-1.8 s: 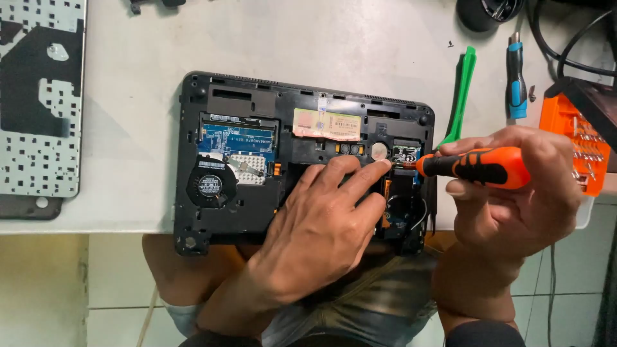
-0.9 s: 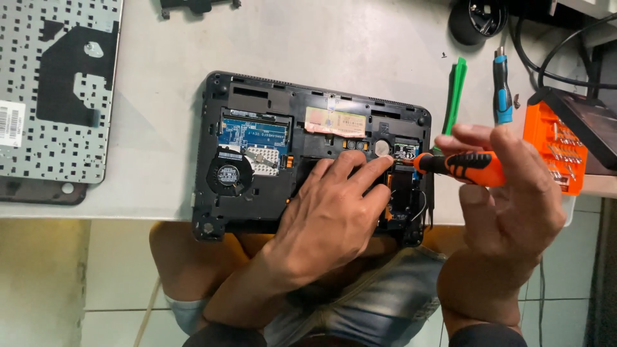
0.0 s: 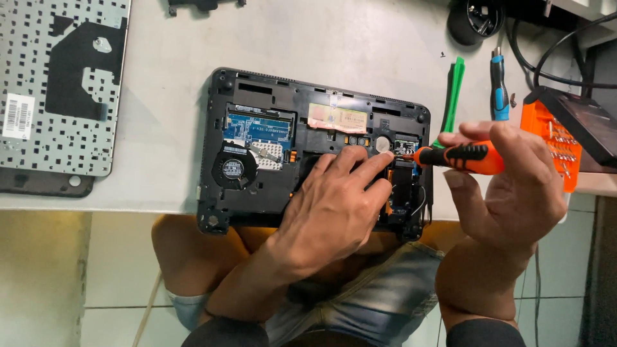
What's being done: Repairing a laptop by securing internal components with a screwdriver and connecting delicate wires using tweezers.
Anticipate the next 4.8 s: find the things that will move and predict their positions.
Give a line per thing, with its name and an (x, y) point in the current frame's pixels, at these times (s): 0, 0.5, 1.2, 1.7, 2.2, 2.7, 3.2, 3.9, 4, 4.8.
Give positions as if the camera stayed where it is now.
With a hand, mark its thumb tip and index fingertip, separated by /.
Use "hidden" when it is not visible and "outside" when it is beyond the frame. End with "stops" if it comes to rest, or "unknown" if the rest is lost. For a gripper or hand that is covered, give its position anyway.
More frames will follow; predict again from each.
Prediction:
orange and black screwdriver: (459, 157) (460, 163) (459, 165) (457, 162) (459, 161) (460, 162) (456, 166) (454, 164) (454, 161) (523, 185)
right hand: (458, 166)/(499, 133) (465, 175)/(504, 128) (435, 185)/(489, 137) (442, 175)/(492, 134) (461, 171)/(504, 130) (459, 181)/(517, 124) (444, 183)/(489, 142) (447, 179)/(490, 142) (447, 182)/(503, 132) (520, 205)/(548, 215)

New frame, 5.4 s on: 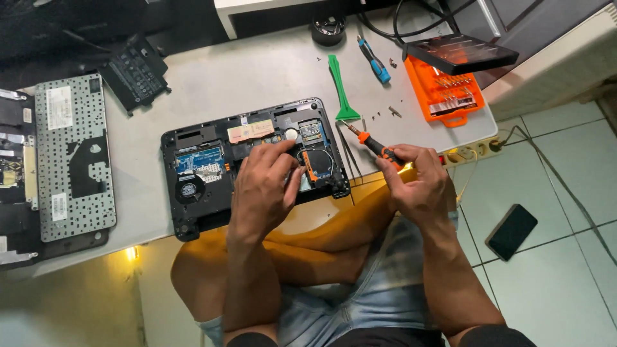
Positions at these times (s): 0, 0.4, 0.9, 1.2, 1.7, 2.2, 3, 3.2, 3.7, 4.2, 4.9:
thin white wire: (332, 162) (332, 162) (332, 162) (332, 160) (329, 157) (329, 157) (328, 150) (329, 150) (330, 147) (322, 129) (322, 126)
left hand: (302, 167)/(297, 169) (301, 166)/(297, 165) (311, 142)/(310, 134) (308, 150)/(302, 125) (334, 171)/(327, 156) (341, 177)/(336, 161) (336, 175)/(328, 160) (333, 175)/(329, 159) (332, 176)/(326, 161) (319, 176)/(326, 166) (337, 176)/(327, 163)
right hand: (381, 160)/(397, 154) (378, 161)/(391, 135) (347, 150)/(335, 143) (348, 172)/(336, 163) (349, 173)/(342, 165) (352, 174)/(346, 167) (342, 152)/(328, 150) (342, 148)/(326, 150) (342, 141)/(334, 140) (342, 134)/(318, 129) (332, 132)/(327, 134)

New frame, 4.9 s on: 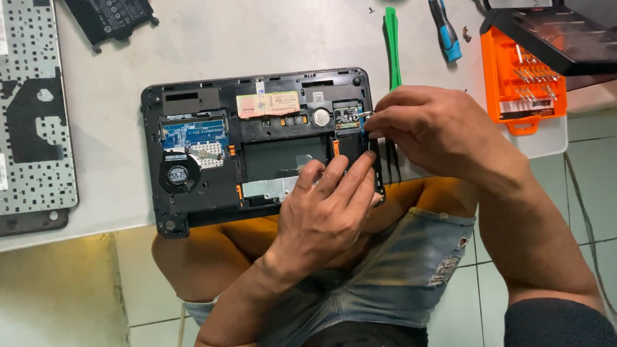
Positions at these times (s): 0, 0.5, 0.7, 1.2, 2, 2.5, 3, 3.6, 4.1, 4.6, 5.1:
thin white wire: (364, 115) (368, 135) (371, 139) (369, 140) (374, 144) (373, 147) (363, 158) (360, 158) (360, 154) (361, 154) (363, 150)
left hand: (380, 191)/(369, 171) (379, 191)/(368, 175) (382, 190)/(372, 169) (383, 190)/(369, 172) (375, 178)/(376, 154) (348, 125)/(343, 129) (351, 124)/(337, 133) (346, 119)/(338, 127) (349, 99)/(348, 114) (348, 105)/(344, 118) (346, 114)/(353, 114)
right hand: (378, 127)/(371, 128) (388, 130)/(380, 126) (396, 160)/(386, 147) (385, 145)/(372, 133) (382, 171)/(378, 156) (381, 171)/(376, 156) (374, 160)/(368, 152) (372, 169)/(364, 146) (377, 171)/(366, 146) (376, 156)/(368, 143) (409, 152)/(410, 144)

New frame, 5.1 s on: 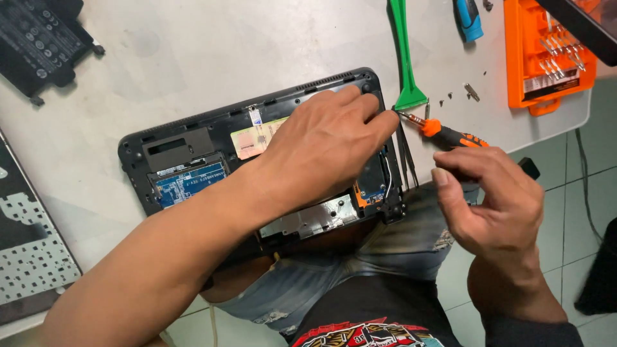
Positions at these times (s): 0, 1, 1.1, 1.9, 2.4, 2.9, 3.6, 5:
black tweezers: (405, 154) (405, 154) (405, 154) (405, 154) (405, 154) (405, 154) (426, 150) (474, 186)
left hand: (363, 129)/(372, 131) (376, 142)/(370, 126) (375, 136)/(370, 128) (375, 154)/(385, 156) (363, 156)/(375, 169) (375, 163)/(378, 171) (356, 155)/(379, 164) (355, 158)/(366, 165)
right hand: (439, 170)/(439, 159) (398, 186)/(393, 176) (404, 195)/(394, 185) (419, 201)/(389, 188) (423, 198)/(393, 190) (423, 195)/(403, 185) (430, 194)/(434, 150) (423, 189)/(428, 166)

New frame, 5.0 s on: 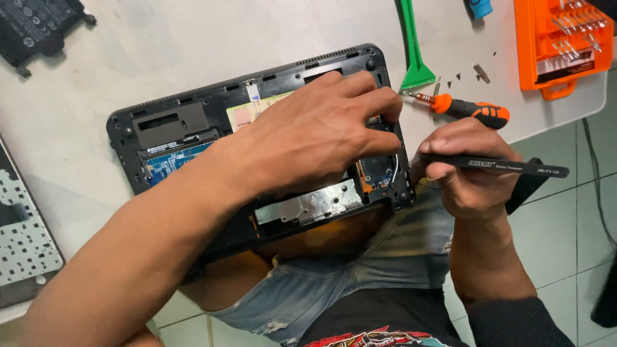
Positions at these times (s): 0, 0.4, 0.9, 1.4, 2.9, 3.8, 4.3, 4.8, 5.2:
black tweezers: (492, 166) (498, 154) (483, 161) (478, 162) (483, 179) (470, 183) (462, 192) (465, 193) (469, 185)
left hand: (362, 142)/(374, 150) (367, 140)/(372, 152) (362, 140)/(376, 153) (371, 138)/(387, 154) (373, 133)/(393, 149) (380, 132)/(387, 149) (381, 132)/(390, 150) (382, 134)/(390, 148) (381, 134)/(370, 151)
right hand: (435, 172)/(440, 150) (448, 175)/(446, 156) (416, 175)/(424, 163) (410, 171)/(419, 162) (432, 157)/(448, 166) (419, 159)/(436, 168) (417, 159)/(430, 168) (419, 164)/(437, 170) (422, 156)/(435, 166)

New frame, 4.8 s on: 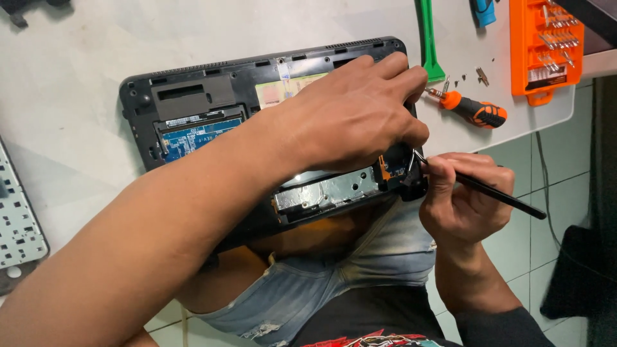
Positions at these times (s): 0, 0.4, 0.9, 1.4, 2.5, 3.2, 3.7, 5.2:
black tweezers: (484, 188) (487, 180) (485, 175) (488, 171) (504, 176) (484, 159) (479, 159) (485, 164)
left hand: (405, 130)/(408, 145) (405, 130)/(390, 148) (375, 111)/(405, 106) (379, 124)/(388, 129) (399, 135)/(396, 146) (363, 147)/(414, 147) (359, 152)/(412, 149) (401, 116)/(401, 124)
right hand: (439, 160)/(456, 167) (441, 153)/(452, 163) (434, 154)/(446, 161) (435, 153)/(450, 162) (452, 149)/(465, 160) (435, 141)/(448, 145) (431, 139)/(444, 144) (435, 136)/(449, 145)

